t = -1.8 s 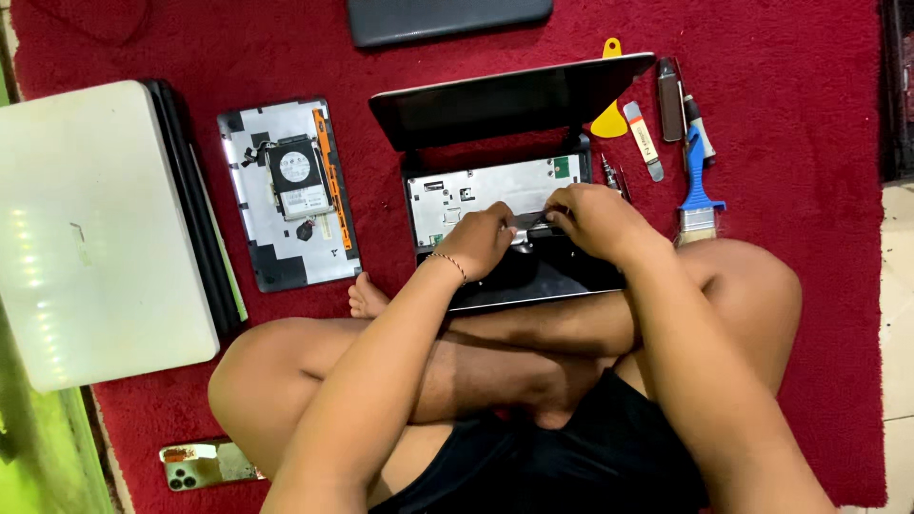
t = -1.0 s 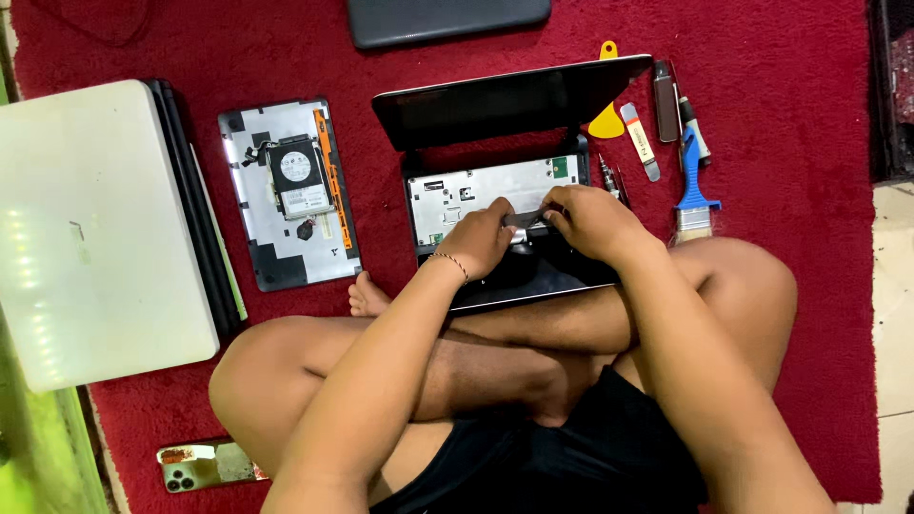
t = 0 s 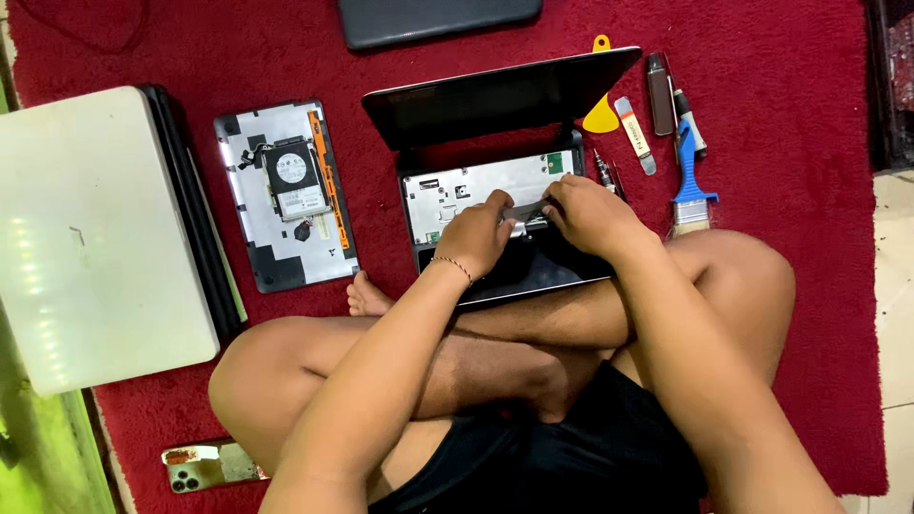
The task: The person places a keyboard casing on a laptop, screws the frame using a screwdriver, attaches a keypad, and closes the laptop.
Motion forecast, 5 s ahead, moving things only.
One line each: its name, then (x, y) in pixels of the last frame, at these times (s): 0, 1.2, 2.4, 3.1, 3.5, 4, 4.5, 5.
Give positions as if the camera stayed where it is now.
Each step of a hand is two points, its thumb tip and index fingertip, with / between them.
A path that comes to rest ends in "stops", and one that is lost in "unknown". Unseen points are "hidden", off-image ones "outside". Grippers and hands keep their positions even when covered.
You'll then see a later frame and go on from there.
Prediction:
black laptop keyboard: (517, 261) (516, 263) (515, 266) (508, 272) (510, 245) (514, 198) (507, 197) (504, 198)
left hand: (510, 225)/(509, 209) (506, 227)/(509, 212) (506, 227)/(507, 207) (506, 222)/(504, 206) (490, 215)/(476, 199) (450, 195)/(460, 181) (436, 204)/(456, 173) (439, 197)/(456, 175)
right hand: (548, 212)/(551, 204) (548, 221)/(547, 209) (548, 216)/(548, 195) (561, 298)/(553, 244) (578, 245)/(567, 229) (564, 190)/(565, 152) (559, 199)/(560, 152) (558, 202)/(567, 150)

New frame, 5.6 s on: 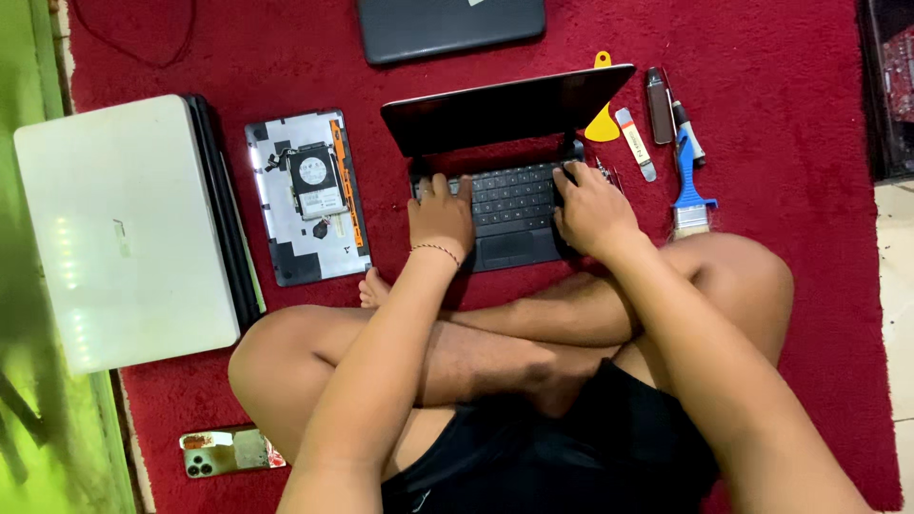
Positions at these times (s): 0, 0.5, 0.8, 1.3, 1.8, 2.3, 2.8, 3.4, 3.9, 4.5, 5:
small laptop with white lid: (498, 161) (498, 161) (498, 161) (498, 161) (498, 161) (498, 161) (502, 162) (503, 167) (498, 163) (496, 167) (504, 206)
left hand: (461, 207)/(466, 185) (511, 246)/(506, 203) (511, 239)/(503, 198) (502, 240)/(481, 195) (488, 246)/(464, 194) (490, 272)/(442, 213) (428, 247)/(408, 239) (430, 250)/(420, 249) (444, 247)/(423, 210) (467, 254)/(454, 205) (460, 255)/(454, 225)
right hand: (560, 212)/(555, 174) (568, 199)/(553, 176) (564, 210)/(550, 168) (542, 190)/(534, 169) (509, 217)/(498, 179) (537, 216)/(536, 192) (575, 246)/(571, 230) (552, 247)/(550, 232) (579, 251)/(578, 234) (549, 192)/(548, 149) (499, 189)/(498, 172)

